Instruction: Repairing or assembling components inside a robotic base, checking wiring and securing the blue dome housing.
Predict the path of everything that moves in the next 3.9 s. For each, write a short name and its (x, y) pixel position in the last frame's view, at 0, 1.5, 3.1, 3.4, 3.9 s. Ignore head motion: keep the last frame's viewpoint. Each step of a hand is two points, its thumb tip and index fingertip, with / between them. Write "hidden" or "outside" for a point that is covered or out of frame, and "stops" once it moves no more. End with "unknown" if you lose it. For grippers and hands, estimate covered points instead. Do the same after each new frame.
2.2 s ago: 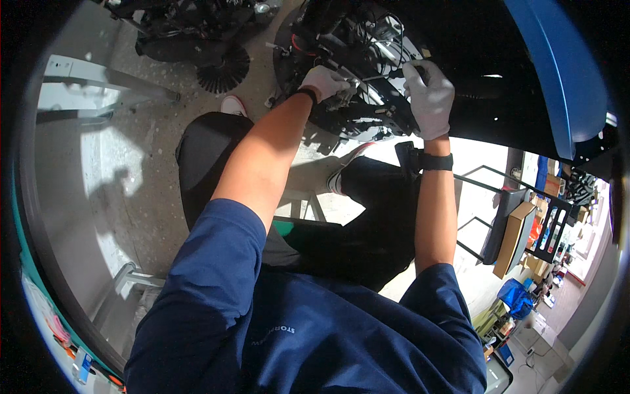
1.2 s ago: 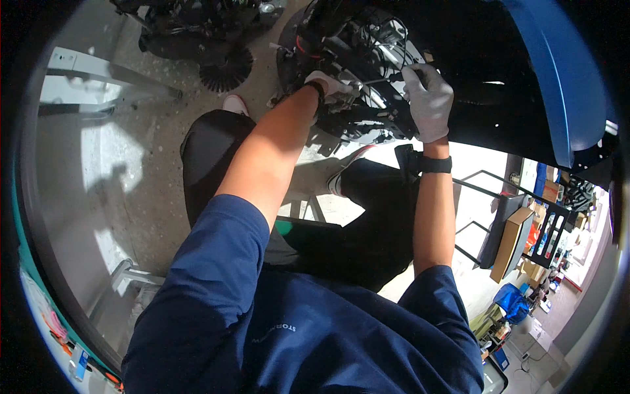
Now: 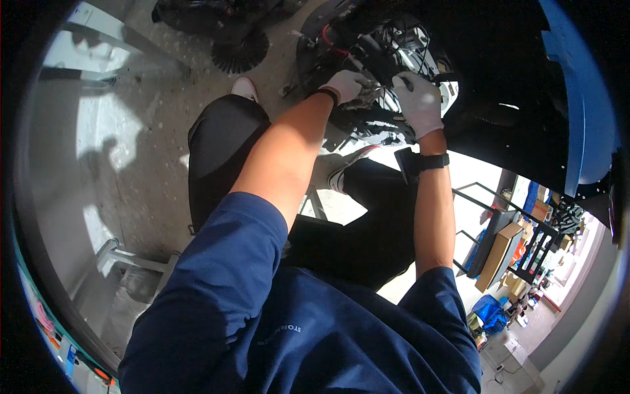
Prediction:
left hand: (358, 87)/(367, 83) (358, 86)/(366, 85) (373, 94)/(373, 89) (369, 92)/(375, 86) (361, 91)/(374, 85)
right hand: (395, 79)/(398, 78) (390, 81)/(405, 93) (383, 83)/(398, 82) (391, 93)/(395, 81) (396, 83)/(408, 91)

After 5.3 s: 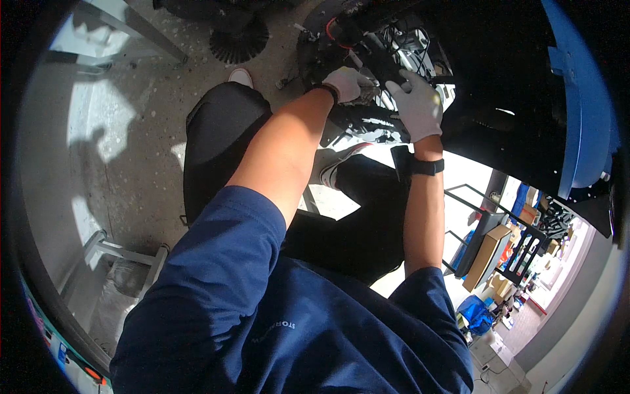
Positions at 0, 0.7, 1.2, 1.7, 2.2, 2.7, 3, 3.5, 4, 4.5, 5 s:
right hand: (390, 84)/(401, 79) (386, 78)/(403, 93) (393, 90)/(397, 81) (393, 75)/(404, 88) (394, 90)/(398, 80) (392, 76)/(402, 89) (391, 80)/(402, 90) (394, 90)/(400, 80) (391, 81)/(404, 89) stops

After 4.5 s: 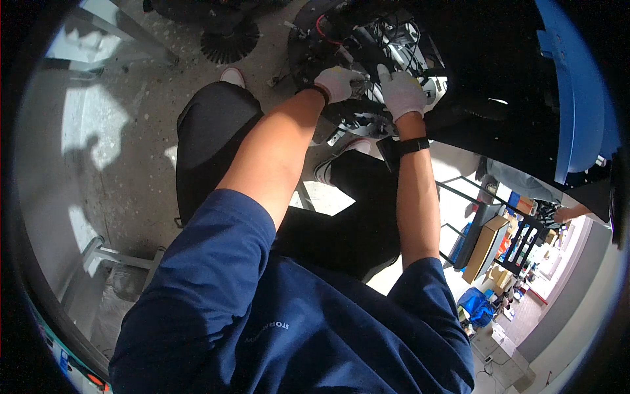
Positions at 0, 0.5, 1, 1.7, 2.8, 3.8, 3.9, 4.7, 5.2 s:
left hand: (353, 86)/(362, 79) (357, 86)/(363, 78) (355, 86)/(363, 79) (354, 84)/(359, 67) (360, 86)/(363, 79) stops

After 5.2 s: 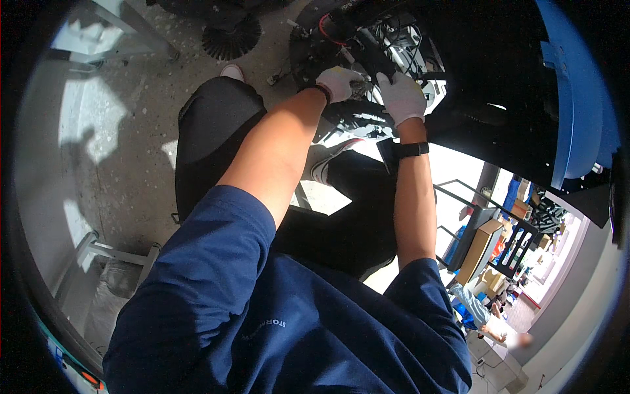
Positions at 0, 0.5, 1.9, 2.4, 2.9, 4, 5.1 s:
black-handled screwdriver: (379, 83) (378, 83) (375, 81) (397, 78) (421, 77) (432, 97) hidden
left hand: (355, 88)/(362, 80) (356, 88)/(362, 79) (355, 85)/(360, 80) (356, 89)/(351, 83) (337, 22)/(331, 22) (361, 2)/outside unknown
right hand: (379, 75)/(392, 83) (378, 68)/(390, 82) (377, 68)/(386, 78) (373, 73)/(377, 82) (424, 71)/(415, 71) (442, 113)/(440, 103) unknown

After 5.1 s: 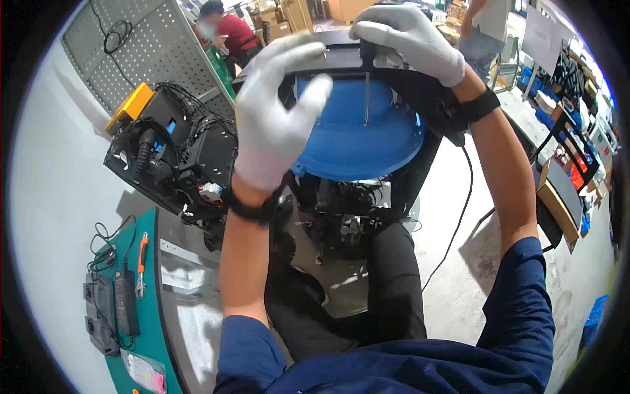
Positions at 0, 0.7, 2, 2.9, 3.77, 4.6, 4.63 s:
black-handled screwdriver: (367, 67) (360, 76) (363, 81) (368, 76) (365, 70) stops
left hand: (319, 82)/(316, 51) (362, 95)/(344, 84) (362, 97)/(346, 85) (370, 94)/(350, 85) (367, 80)/(348, 63) (374, 82)/(349, 69) (374, 82)/(348, 69)
right hand: (357, 27)/(359, 36) (348, 39)/(346, 40) (350, 44)/(345, 39) (347, 12)/(353, 40) (354, 45)/(356, 36) (359, 46)/(351, 35) (359, 46)/(351, 34)

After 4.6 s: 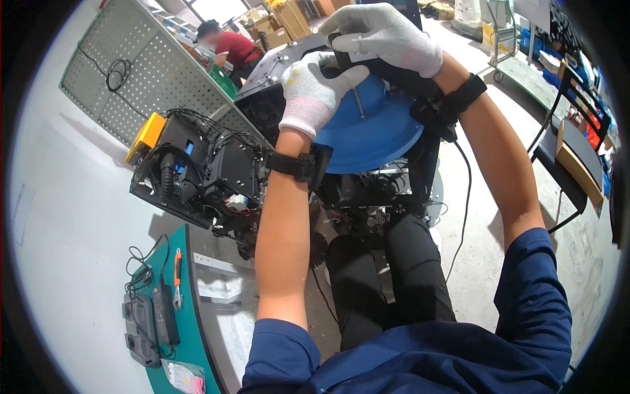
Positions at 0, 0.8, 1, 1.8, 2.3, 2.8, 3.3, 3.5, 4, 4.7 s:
left hand: (364, 73)/(340, 66) (352, 70)/(334, 60) (356, 70)/(338, 59) (365, 87)/(341, 79) (368, 86)/(341, 76) (365, 85)/(340, 81) stops
right hand: (338, 44)/(329, 34) (338, 36)/(333, 30) (332, 38)/(340, 34) (343, 40)/(330, 33) (331, 40)/(341, 36) (337, 34)/(332, 41) (326, 35)/(331, 39) (330, 36)/(339, 41) (334, 33)/(329, 38) (335, 31)/(330, 39)

